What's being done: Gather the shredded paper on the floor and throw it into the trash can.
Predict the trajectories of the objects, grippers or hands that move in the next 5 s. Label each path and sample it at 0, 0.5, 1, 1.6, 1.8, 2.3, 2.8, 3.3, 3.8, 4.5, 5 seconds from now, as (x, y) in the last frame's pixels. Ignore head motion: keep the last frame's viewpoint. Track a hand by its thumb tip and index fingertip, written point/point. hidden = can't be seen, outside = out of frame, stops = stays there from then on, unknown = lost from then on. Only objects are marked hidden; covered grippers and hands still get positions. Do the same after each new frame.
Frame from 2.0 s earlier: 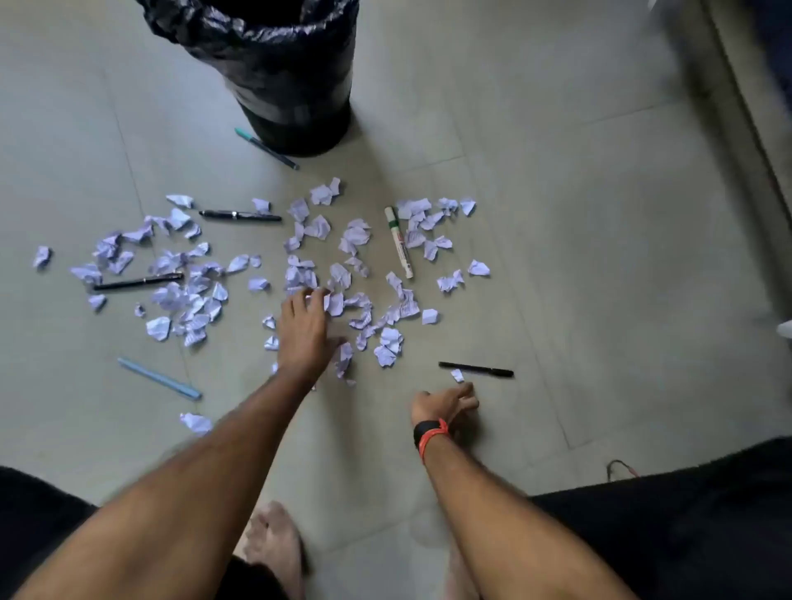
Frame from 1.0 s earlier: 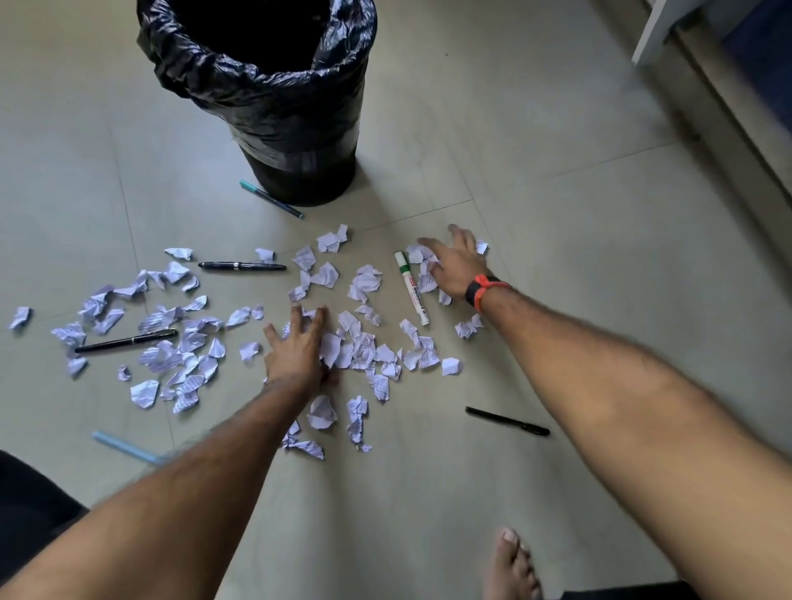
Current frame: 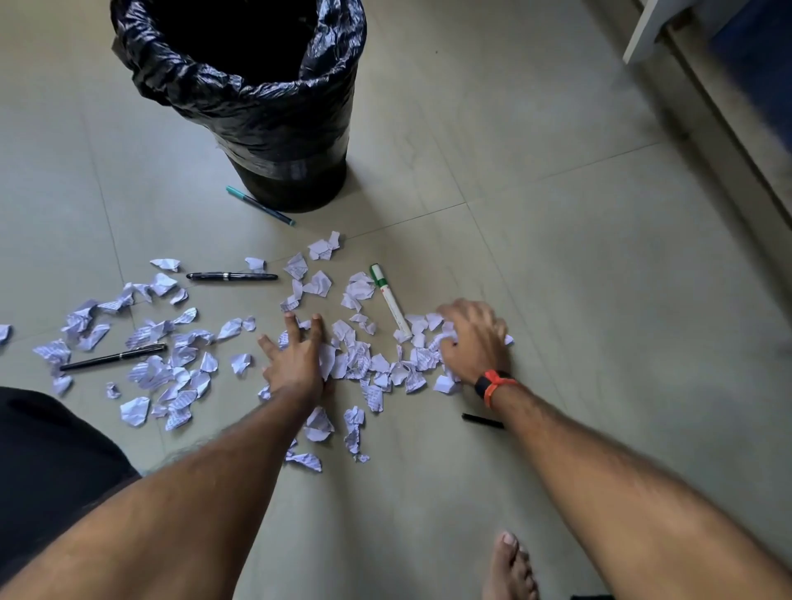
crumpled white paper scraps: (365, 359) (360, 360) (367, 371) (355, 381) (352, 380) (352, 382) (327, 380) (322, 380) (320, 377) (308, 380) (317, 374)
left hand: (317, 373)/(317, 316) (311, 371)/(317, 318) (310, 368)/(315, 316) (314, 375)/(313, 314) (315, 375)/(312, 316) (314, 396)/(296, 352) (265, 402)/(232, 371) (262, 439)/(214, 392) stops
right hand: (453, 342)/(440, 313) (446, 353)/(441, 308) (449, 366)/(440, 329) (409, 395)/(427, 358) (395, 391)/(416, 354) (407, 424)/(425, 407) (392, 383)/(403, 354) (341, 279)/(330, 254) (336, 292)/(301, 268) (360, 339)/(317, 305) (399, 441)/(418, 421)

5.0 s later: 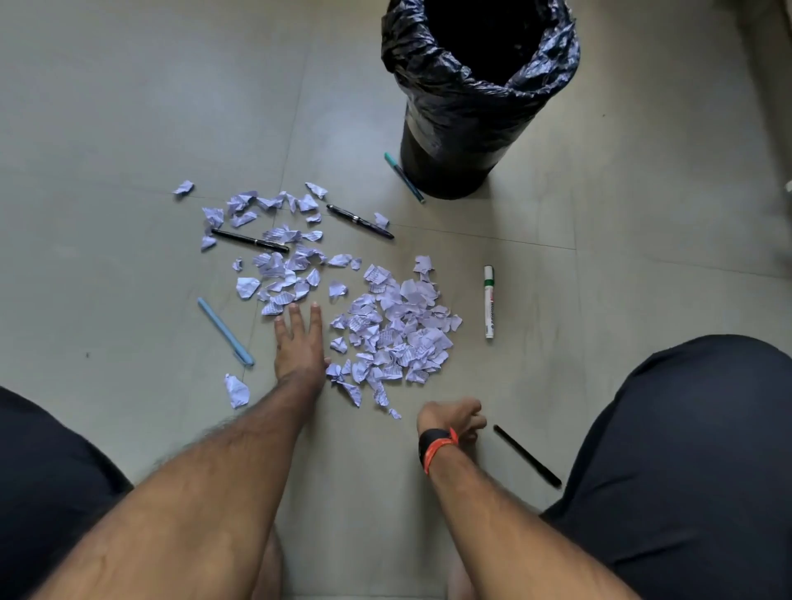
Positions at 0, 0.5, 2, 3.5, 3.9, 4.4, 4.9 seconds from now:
crumpled white paper scraps: (394, 328) (392, 321) (384, 311) (379, 320) (378, 322) (364, 325) (373, 322)
left hand: (326, 353)/(310, 299) (239, 381)/(221, 365) (313, 341)/(277, 317) (298, 332)/(243, 275) (300, 328)/(237, 280) (294, 323)/(239, 279) (283, 320)/(237, 276)
right hand: (437, 415)/(458, 408) (423, 377)/(430, 364) (380, 368)/(391, 341) (416, 243)/(411, 248) (364, 216)/(354, 213) (308, 249)/(300, 237) (253, 212)/(208, 212)

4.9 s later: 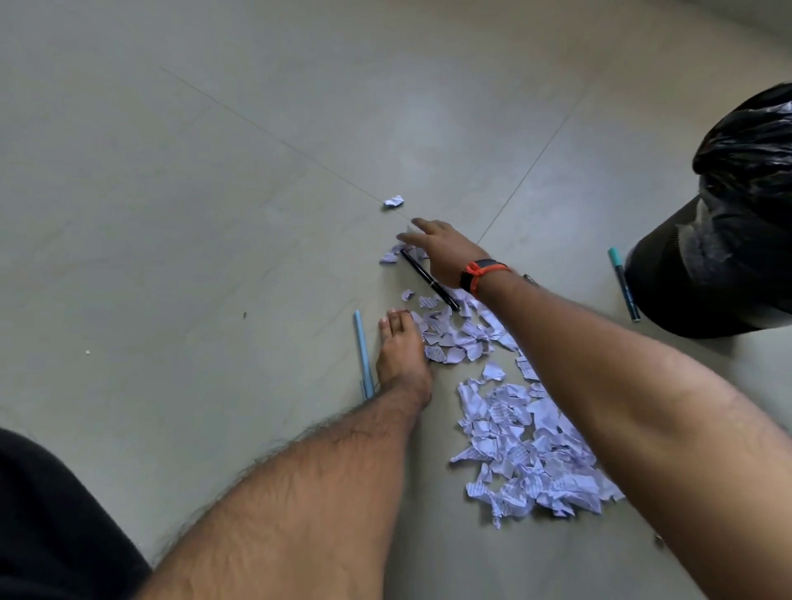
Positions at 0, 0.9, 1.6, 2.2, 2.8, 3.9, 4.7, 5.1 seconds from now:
crumpled white paper scraps: (517, 433) (516, 433) (500, 435) (495, 427) (494, 427) (499, 430) (520, 442) (505, 438)
left hand: (420, 374)/(399, 308) (420, 367)/(399, 306) (423, 373)/(399, 305) (439, 392)/(400, 311) (454, 400)/(439, 315) (490, 376)/(476, 350) (521, 398)/(523, 365) (485, 446)/(521, 394)
right hand: (446, 253)/(404, 235) (429, 233)/(423, 232) (465, 286)/(459, 275) (489, 339)/(463, 313) (537, 366)/(543, 332) (577, 420)/(593, 405) (607, 423)/(598, 413) (545, 475)/(569, 416)

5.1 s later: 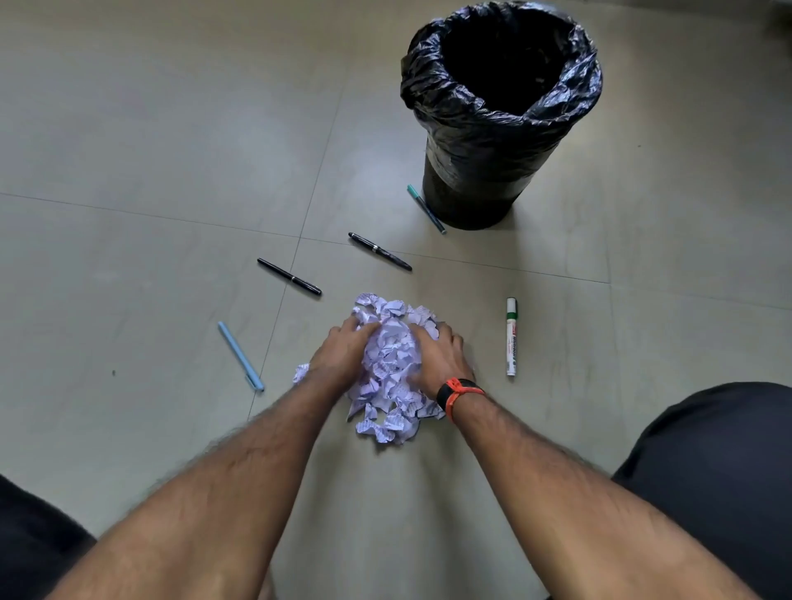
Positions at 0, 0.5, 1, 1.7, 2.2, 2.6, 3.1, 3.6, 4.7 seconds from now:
crumpled white paper scraps: (391, 365) (387, 360) (398, 218) (524, 68) (395, 373) (390, 373) (383, 366) (380, 358) (388, 303)
left hand: (364, 375)/(375, 323) (339, 334)/(346, 325) (365, 217)/(364, 201) (505, 52)/outside (447, 177)/(453, 157) (371, 391)/(338, 331) (383, 407)/(358, 340) (353, 367)/(356, 358) (361, 319)/(356, 308)
right hand: (412, 372)/(413, 322) (431, 338)/(429, 319) (420, 221)/(431, 220) (532, 44)/(544, 34) (490, 191)/(481, 184) (436, 417)/(414, 324) (404, 406)/(377, 331) (413, 356)/(392, 340) (420, 305)/(413, 304)

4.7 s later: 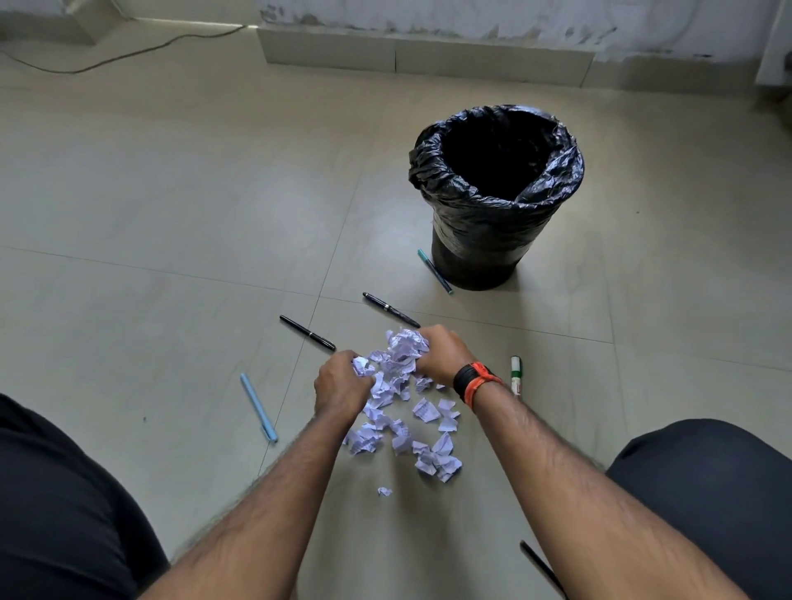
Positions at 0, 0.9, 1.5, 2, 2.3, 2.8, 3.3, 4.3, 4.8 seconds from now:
crumpled white paper scraps: (394, 361) (500, 153) (394, 408) (392, 408) (393, 412) (395, 419) (386, 417) stops
left hand: (369, 375)/(364, 365) (513, 109)/(485, 118) (392, 294)/(399, 291) (383, 380)/(394, 357) (361, 367)/(376, 348) (310, 386)/(297, 379) (312, 419)/(297, 417) (379, 465)/(324, 422) (391, 453)/(338, 403)
right hand: (424, 364)/(417, 363) (509, 136)/(530, 132) (470, 297)/(466, 291) (423, 392)/(408, 368) (454, 394)/(442, 359) (468, 407)/(473, 390) (457, 447)/(469, 425) (475, 433)/(469, 436) (473, 463)/(466, 472)

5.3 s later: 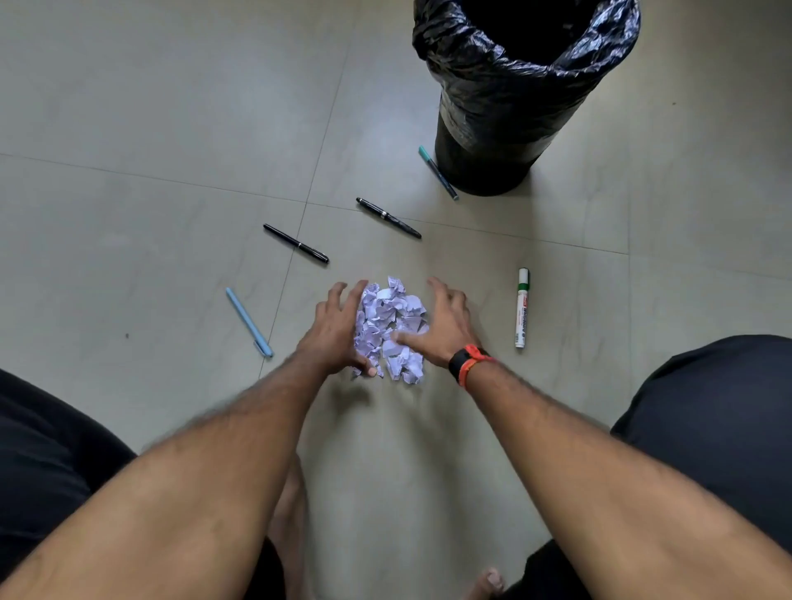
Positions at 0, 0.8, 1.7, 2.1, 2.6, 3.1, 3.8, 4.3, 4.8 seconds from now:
crumpled white paper scraps: (390, 328) (390, 311) outside (384, 322) (384, 322) (384, 322) (378, 329) (386, 365) (381, 376)
left hand: (376, 376)/(362, 282) (362, 313)/(352, 303) outside outside (432, 126)/(424, 93) (359, 298)/(374, 260) (352, 346)/(367, 300) (389, 393)/(370, 341) (389, 398)/(377, 359)
right hand: (397, 334)/(428, 284) (416, 316)/(416, 312) (562, 17)/outside outside (530, 101)/(523, 92) (441, 297)/(434, 282) (406, 325)/(395, 295) (417, 376)/(397, 332) (401, 380)/(380, 360)

